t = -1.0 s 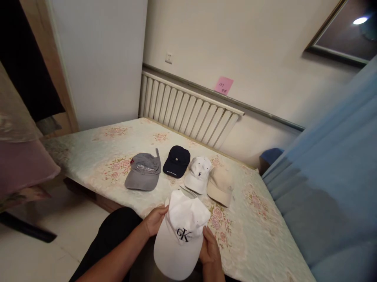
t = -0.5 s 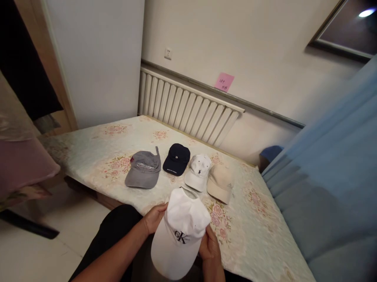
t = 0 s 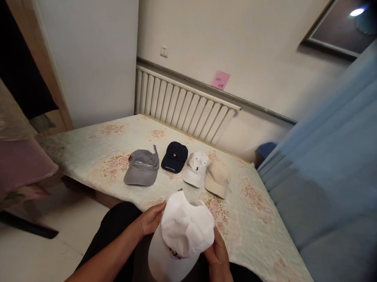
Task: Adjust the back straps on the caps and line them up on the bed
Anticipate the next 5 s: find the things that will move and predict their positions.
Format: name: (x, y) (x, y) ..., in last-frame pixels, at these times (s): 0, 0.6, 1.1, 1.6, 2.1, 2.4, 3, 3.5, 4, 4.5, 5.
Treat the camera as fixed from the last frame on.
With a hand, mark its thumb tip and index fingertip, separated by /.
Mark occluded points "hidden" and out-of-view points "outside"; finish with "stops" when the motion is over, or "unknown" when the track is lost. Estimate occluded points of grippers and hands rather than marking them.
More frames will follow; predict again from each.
white CK baseball cap: (183, 233) (186, 242) (183, 254) (198, 209) (183, 220) (181, 219) (181, 222) (182, 224) (183, 227) (184, 231) (182, 231)
left hand: (167, 203)/(177, 208) (165, 210)/(175, 207) (163, 221)/(171, 221) (182, 195)/(182, 194) (173, 225)/(174, 226) (175, 229)/(176, 232) (168, 214)/(167, 215) (175, 215)/(174, 218) (176, 214)/(176, 216) (176, 222)/(178, 222) (173, 219)/(173, 222)
right hand: (213, 224)/(206, 216) (214, 239)/(212, 220) (212, 263)/(201, 237) (222, 216)/(219, 205) (201, 227)/(202, 226) (192, 228)/(189, 221) (200, 240)/(192, 239) (187, 240)/(188, 232) (188, 237)/(189, 233) (192, 218)/(191, 218) (193, 223)/(191, 228)

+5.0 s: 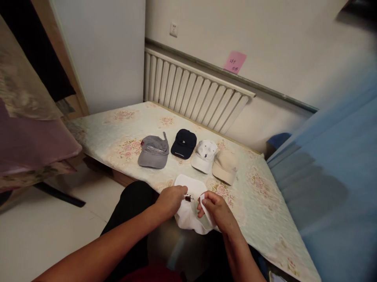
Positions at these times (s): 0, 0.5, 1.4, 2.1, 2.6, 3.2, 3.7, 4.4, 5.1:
left hand: (183, 196)/(183, 199) (187, 201)/(186, 201) (185, 202)/(187, 203) (185, 203)/(187, 204) (186, 203)/(188, 204) (189, 206)/(189, 204) (186, 206)/(189, 204) (184, 206)/(186, 203) (185, 206)/(184, 207)
right hand: (203, 200)/(200, 204) (201, 203)/(199, 207) (198, 205)/(197, 211) (197, 205)/(196, 211) (197, 205)/(196, 211) (196, 206)/(195, 211) (194, 205)/(192, 210) (188, 212)/(183, 205) (191, 212)/(189, 206)

